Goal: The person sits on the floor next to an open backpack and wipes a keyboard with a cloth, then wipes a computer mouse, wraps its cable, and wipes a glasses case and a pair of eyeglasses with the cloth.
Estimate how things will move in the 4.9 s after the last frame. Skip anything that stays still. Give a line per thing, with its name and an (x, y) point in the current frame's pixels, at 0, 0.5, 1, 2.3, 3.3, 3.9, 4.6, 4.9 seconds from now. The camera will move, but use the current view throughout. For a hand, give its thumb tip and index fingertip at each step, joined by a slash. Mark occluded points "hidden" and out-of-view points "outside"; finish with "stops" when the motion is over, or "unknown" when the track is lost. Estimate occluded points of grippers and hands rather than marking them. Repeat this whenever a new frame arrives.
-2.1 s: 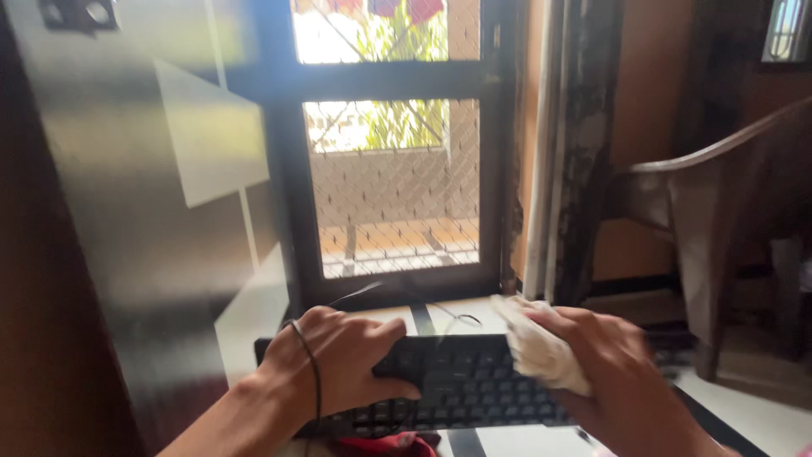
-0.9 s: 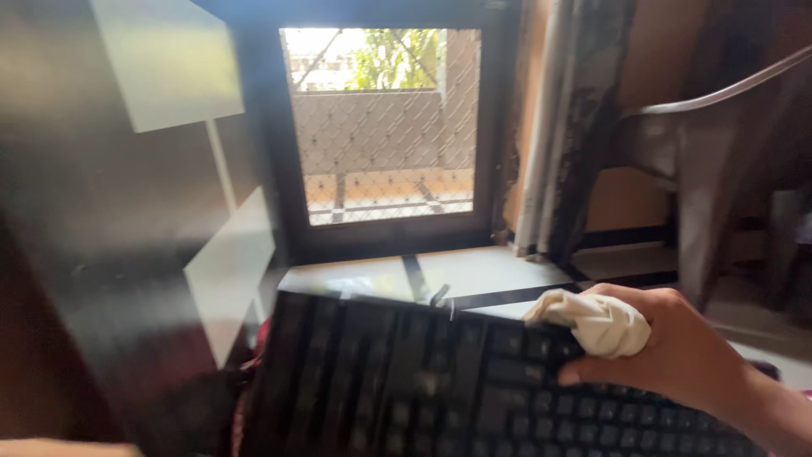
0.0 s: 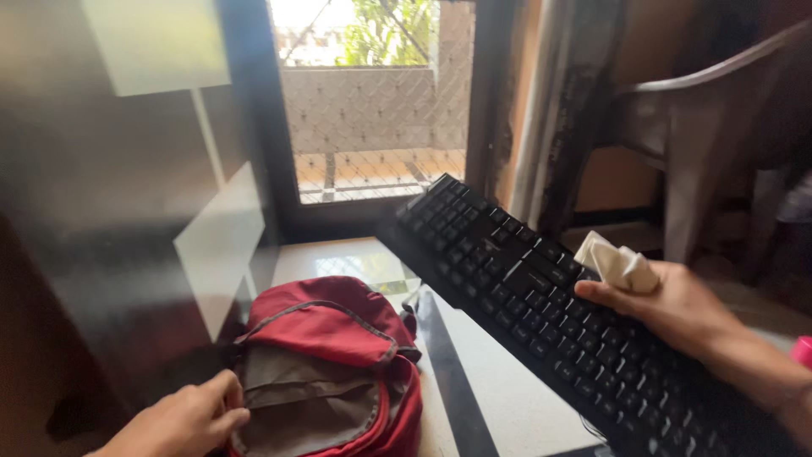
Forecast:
black wired keyboard: (577, 343) (521, 380) (477, 435) outside outside outside outside outside
white cloth: (617, 265) (564, 320) (534, 385) outside outside outside outside outside
left hand: (256, 426)/(241, 413) (327, 297)/(312, 300) (372, 347)/(399, 360) outside outside outside outside outside
right hand: (579, 286)/(608, 295) (536, 332)/(548, 352) (514, 412)/(536, 408) outside outside outside outside outside

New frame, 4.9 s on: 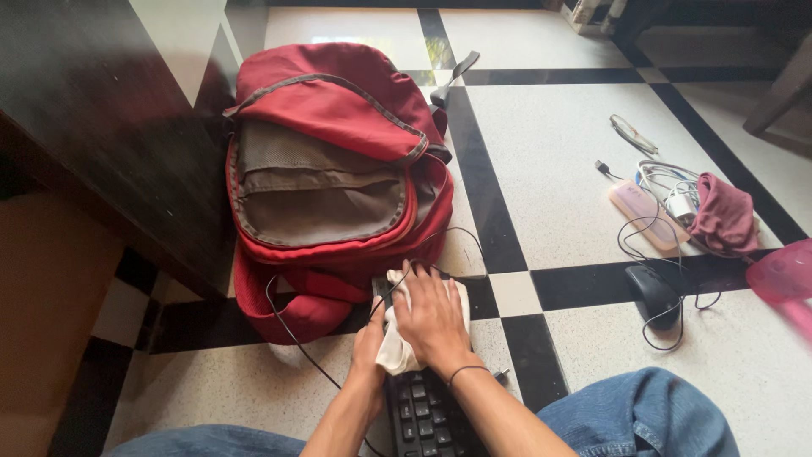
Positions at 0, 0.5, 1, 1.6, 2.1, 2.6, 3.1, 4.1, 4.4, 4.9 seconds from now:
black wired keyboard: (434, 425) (439, 431) (444, 450) (444, 434) (444, 435) (434, 427) (437, 425) (438, 422) (448, 424) (440, 424)
white cloth: (416, 324) (442, 380) (435, 358) (432, 329) (450, 395) (443, 356) (447, 355) (438, 341) (451, 404) (442, 355)
left hand: (376, 305)/(404, 318) (373, 294)/(393, 306) (379, 299)/(414, 319) (382, 296)/(414, 307) (387, 300)/(415, 317) (391, 301)/(409, 322) (397, 304)/(416, 321) (383, 301)/(412, 316) stops
right hand: (396, 295)/(409, 263) (427, 428)/(416, 366) (423, 368)/(420, 313) (400, 302)/(414, 268) (428, 447)/(418, 388) (420, 361)/(425, 317) (414, 340)/(420, 305) (410, 329)/(416, 292) (426, 441)/(423, 397) (417, 362)/(420, 320)

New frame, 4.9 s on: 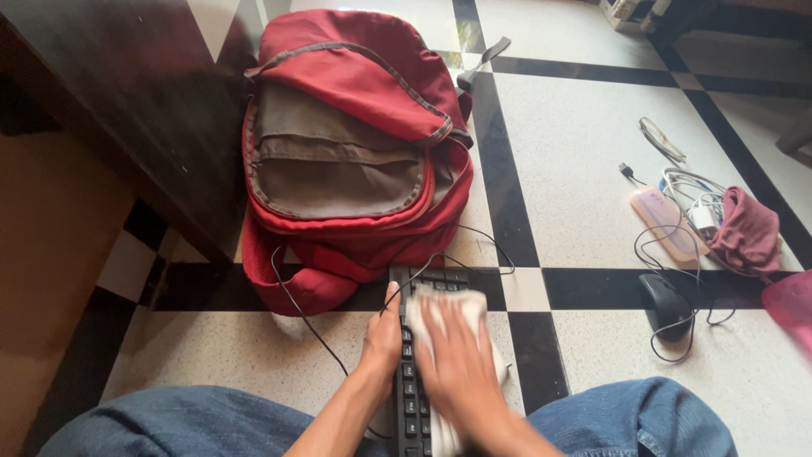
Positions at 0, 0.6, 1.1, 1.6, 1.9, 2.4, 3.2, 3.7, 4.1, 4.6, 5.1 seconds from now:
black wired keyboard: (441, 419) (445, 419) (450, 416) (447, 419) (450, 425) (453, 431) (456, 423) (447, 431) (451, 428) (449, 427) (444, 426)
white cloth: (449, 349) (442, 319) (456, 403) (448, 396) (446, 385) outside outside (446, 303) (453, 362) (456, 428) (447, 288)
left hand: (393, 284)/(420, 307) (393, 287)/(424, 312) (392, 283)/(418, 307) (383, 283)/(415, 306) (391, 285)/(421, 304) (389, 287)/(416, 308) (390, 285)/(416, 305) (391, 287)/(422, 311) (392, 288)/(403, 305) (392, 289)/(407, 307) (391, 292)/(424, 319)
right hand: (423, 354)/(430, 311) (419, 292)/(429, 262) (429, 416)/(431, 366) (441, 423)/(432, 375) (436, 383)/(431, 335) outside/(415, 433) outside/(431, 426) (430, 306)/(432, 277) (444, 389)/(438, 343) (442, 432)/(427, 388) (430, 289)/(425, 263)

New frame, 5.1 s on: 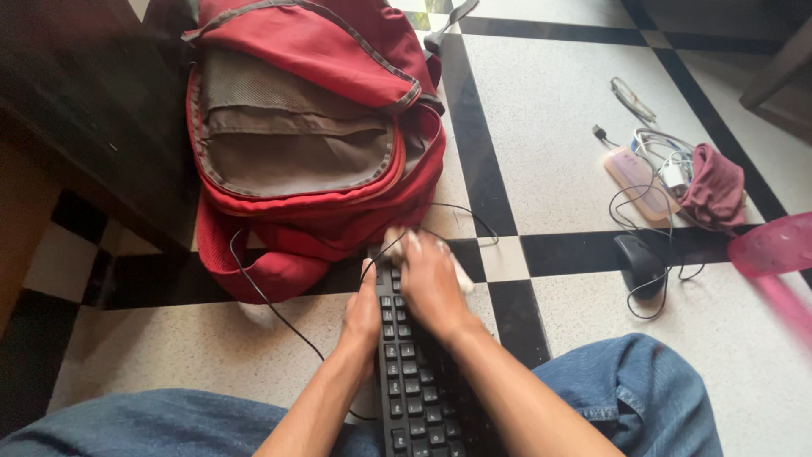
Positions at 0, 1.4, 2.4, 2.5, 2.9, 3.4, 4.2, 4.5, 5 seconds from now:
black wired keyboard: (425, 394) (425, 389) (434, 389) (439, 385) (433, 388) stops
white cloth: (425, 258) (427, 253) (433, 354) (448, 420) (437, 248) (432, 390) (423, 319) (425, 287) (423, 284)
left hand: (367, 264)/(403, 290) (372, 262)/(408, 284) (372, 258)/(392, 276) (372, 258)/(393, 279) (367, 259)/(406, 280) (370, 256)/(388, 277) (368, 261)/(405, 282) stops
right hand: (407, 259)/(402, 233) (409, 250)/(397, 222) (440, 369)/(411, 336) (449, 411)/(416, 381) (437, 259)/(414, 226) (440, 396)/(406, 375) (448, 338)/(419, 317) (437, 306)/(409, 275) (444, 306)/(413, 276)

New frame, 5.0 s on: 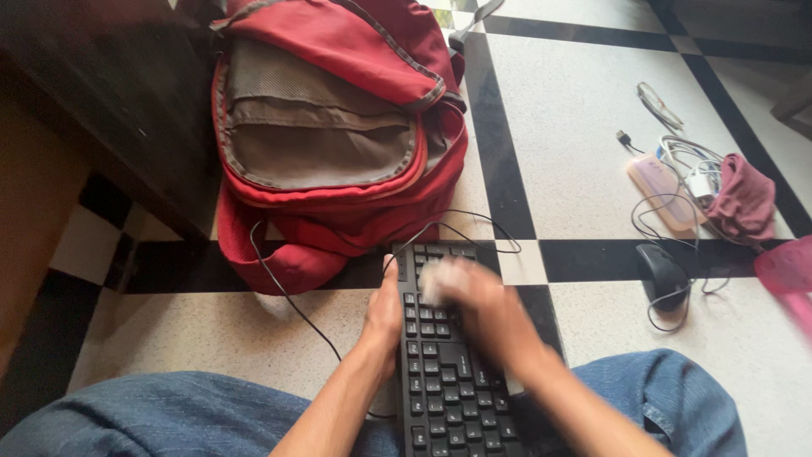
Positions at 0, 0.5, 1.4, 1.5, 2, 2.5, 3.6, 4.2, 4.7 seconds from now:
black wired keyboard: (453, 390) (454, 392) (454, 397) (457, 397) (453, 395) (451, 393) (464, 265) (581, 233) (647, 208)
white cloth: (444, 283) (469, 428) (453, 327) (453, 260) (472, 431) (451, 348) (670, 318) stops
left hand: (391, 260)/(428, 284) (386, 259)/(404, 280) (392, 261)/(419, 285) (390, 262)/(428, 286) (391, 260)/(422, 282) (390, 261)/(424, 284) (385, 140)/(424, 163) outside (396, 30)/(364, 37)
right hand: (464, 306)/(435, 275) (444, 456)/(430, 421) (471, 344)/(435, 332) (473, 275)/(438, 249) (490, 395)/(443, 385) (458, 377)/(420, 353) (566, 191)/(525, 213) (662, 232)/(626, 195) (712, 205)/(694, 169)

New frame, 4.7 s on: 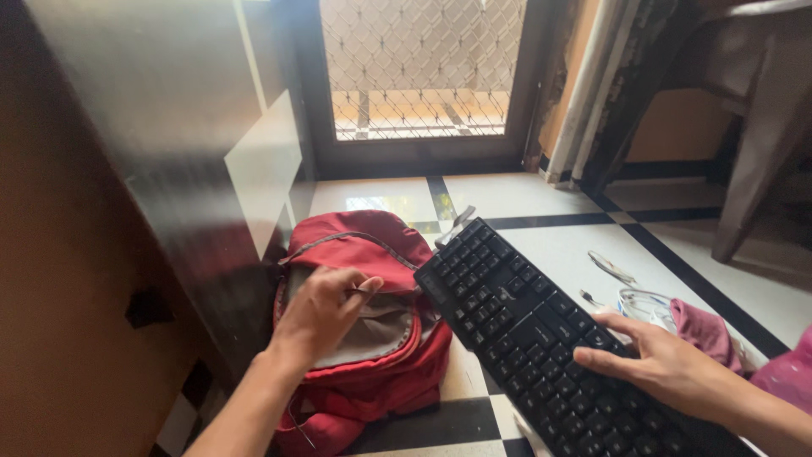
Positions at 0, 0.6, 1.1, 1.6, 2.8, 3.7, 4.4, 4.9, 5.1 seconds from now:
black wired keyboard: (558, 362) (567, 442) (626, 380) (485, 282) (568, 423) (510, 415) (500, 455) (497, 455) (486, 453)
left hand: (377, 286)/(363, 289) (448, 313)/(438, 296) (465, 436)/(461, 415) (456, 384)/(448, 389) (433, 363)/(434, 369) (431, 369)/(425, 349) (426, 445)/(418, 429) (417, 436)/(401, 427) (421, 421)/(413, 408)
right hand: (582, 357)/(588, 331) (570, 431)/(581, 408) (570, 303)/(589, 308) (562, 258)/(559, 287) (580, 366)/(614, 377) (524, 371)/(526, 409) (513, 412)/(532, 446) (507, 414)/(533, 449) (504, 410)/(532, 447)

